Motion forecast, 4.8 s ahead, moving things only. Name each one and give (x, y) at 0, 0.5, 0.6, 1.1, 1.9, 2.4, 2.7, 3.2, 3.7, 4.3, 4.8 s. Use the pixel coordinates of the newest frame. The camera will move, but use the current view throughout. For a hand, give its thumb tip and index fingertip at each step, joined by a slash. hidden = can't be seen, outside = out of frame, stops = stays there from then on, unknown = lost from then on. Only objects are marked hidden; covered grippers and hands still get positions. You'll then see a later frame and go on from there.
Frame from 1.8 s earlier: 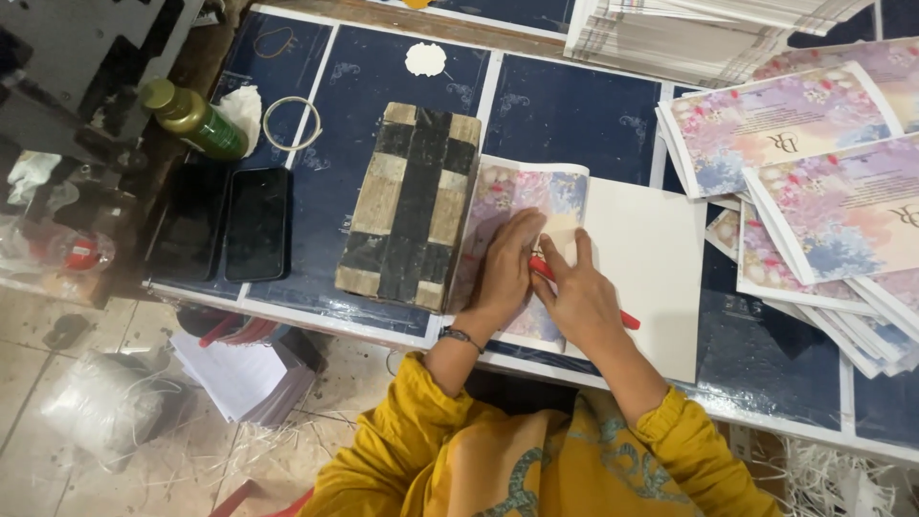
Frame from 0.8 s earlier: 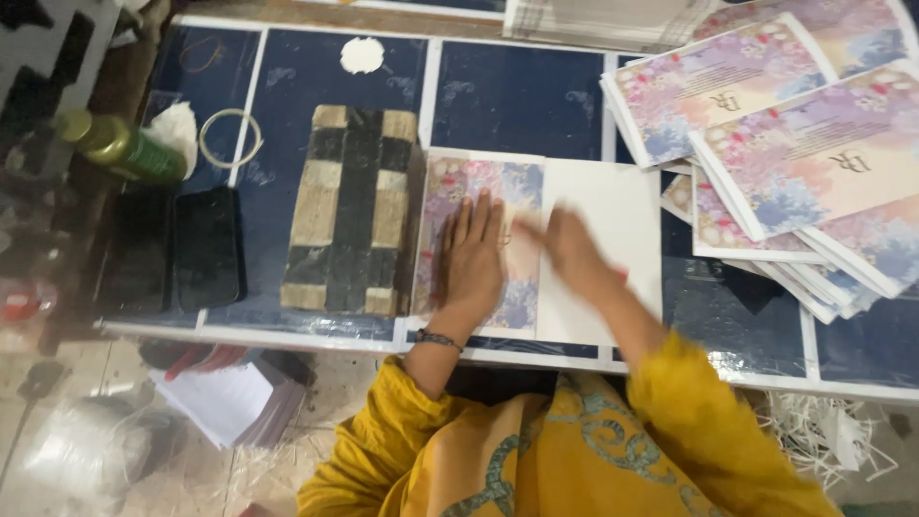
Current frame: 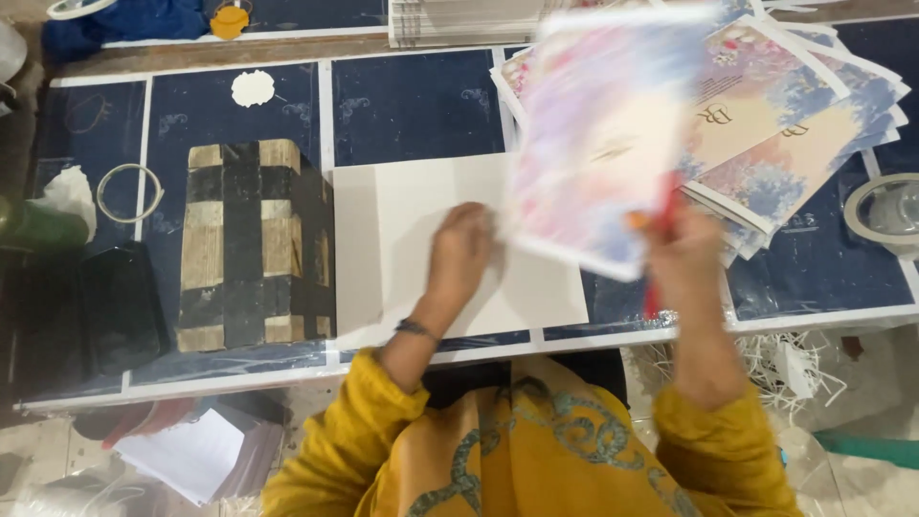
red creasing tool: (662, 244) (641, 273) (630, 251) (634, 228) (619, 238) (445, 262) (449, 274) (485, 281) (476, 186) (503, 310) (703, 226)
floral printed sheet with white back: (603, 141) outside stops
floral printed sheet with white back: (452, 247) (452, 247) (452, 247) (463, 243) (470, 226) (387, 251) (378, 256) (393, 256) (398, 250) (406, 254) (651, 127)
left hand: (486, 227)/(490, 215) (570, 242)/(565, 226) (570, 241)/(564, 224) (577, 243)/(571, 215) (446, 238)/(462, 197) (382, 260)/(373, 216) (384, 243)/(387, 216) (427, 246)/(419, 208) (413, 247)/(406, 209) (411, 253)/(408, 217) (484, 225)/(493, 211)
right hand: (617, 216)/(636, 233) (602, 255)/(605, 241) (598, 230)/(598, 225) (583, 227)/(597, 187) (597, 225)/(591, 226) (404, 274)/(418, 224) (404, 279)/(400, 234) (464, 280)/(439, 257) (441, 176)/(422, 167) (471, 295)/(475, 288) (667, 200)/(678, 203)

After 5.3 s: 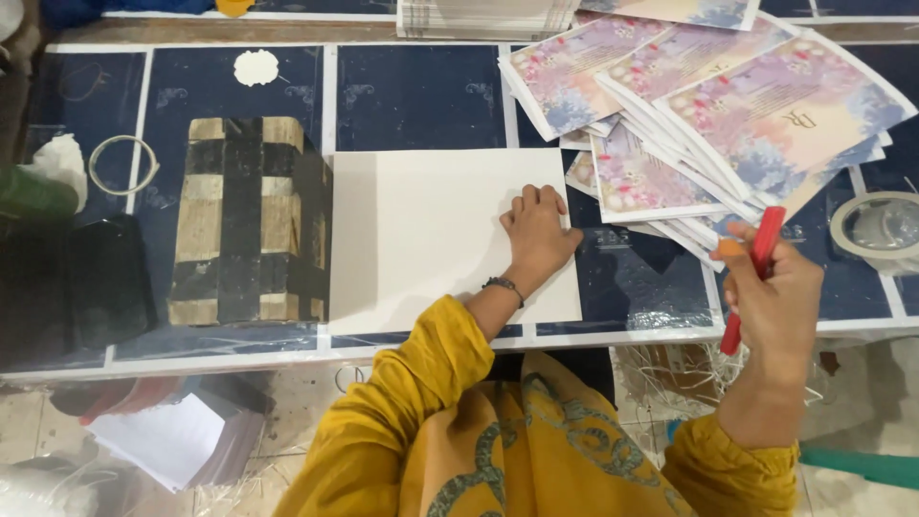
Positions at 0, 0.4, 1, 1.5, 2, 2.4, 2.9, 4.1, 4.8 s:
red creasing tool: (751, 280) (699, 274) (699, 295) (600, 302) (609, 314) (605, 312) (590, 295) (464, 260) (477, 248)
floral printed sheet with white back: (452, 237) (452, 237) (452, 237) (452, 237) (452, 237) (452, 237) (457, 236) (407, 229) (384, 237)
left hand: (573, 234)/(561, 215) (581, 239)/(567, 207) (579, 236)/(563, 208) (571, 235)/(566, 205) (581, 238)/(573, 204) (582, 240)/(572, 206) (578, 237)/(569, 211) (381, 259)/(383, 224) (428, 227)/(414, 197)
right hand: (730, 242)/(725, 235) (676, 238)/(669, 226) (675, 267)/(666, 251) (567, 294)/(576, 280) (578, 297)/(580, 274) (577, 293)/(580, 273) (556, 296)/(570, 274) (416, 259)/(419, 216) (466, 253)/(445, 211)

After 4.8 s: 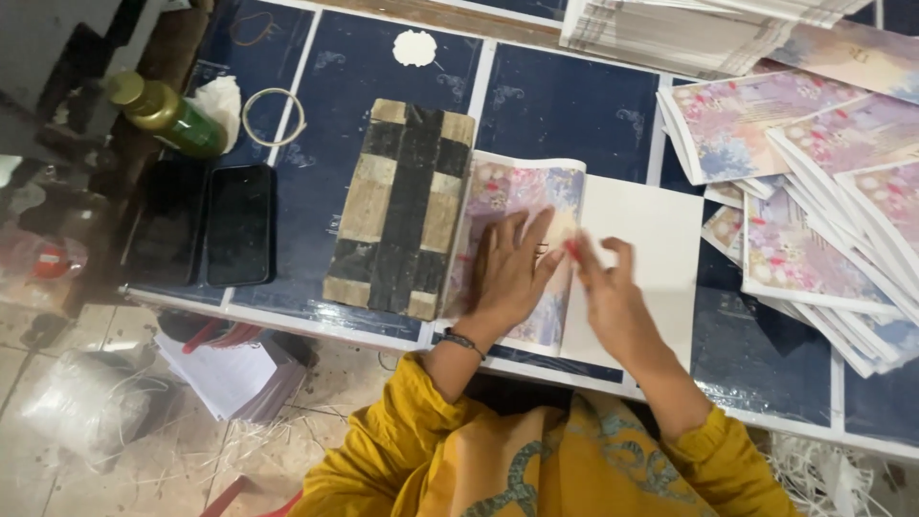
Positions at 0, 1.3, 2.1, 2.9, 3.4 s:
red creasing tool: (603, 284) (614, 332) outside (613, 289) (568, 286)
floral printed sheet with white back: (514, 253) (520, 252) (795, 113) stops
floral printed sheet with white back: (643, 266) (643, 266) (643, 266) (556, 268) (505, 260)
left hand: (561, 253)/(548, 216) (533, 256)/(542, 214) (698, 294)/(690, 277) (515, 253)/(532, 220) (500, 250)/(521, 211)
right hand: (588, 287)/(578, 239) (574, 325)/(591, 293) outside (569, 279)/(588, 236) (521, 274)/(524, 228)

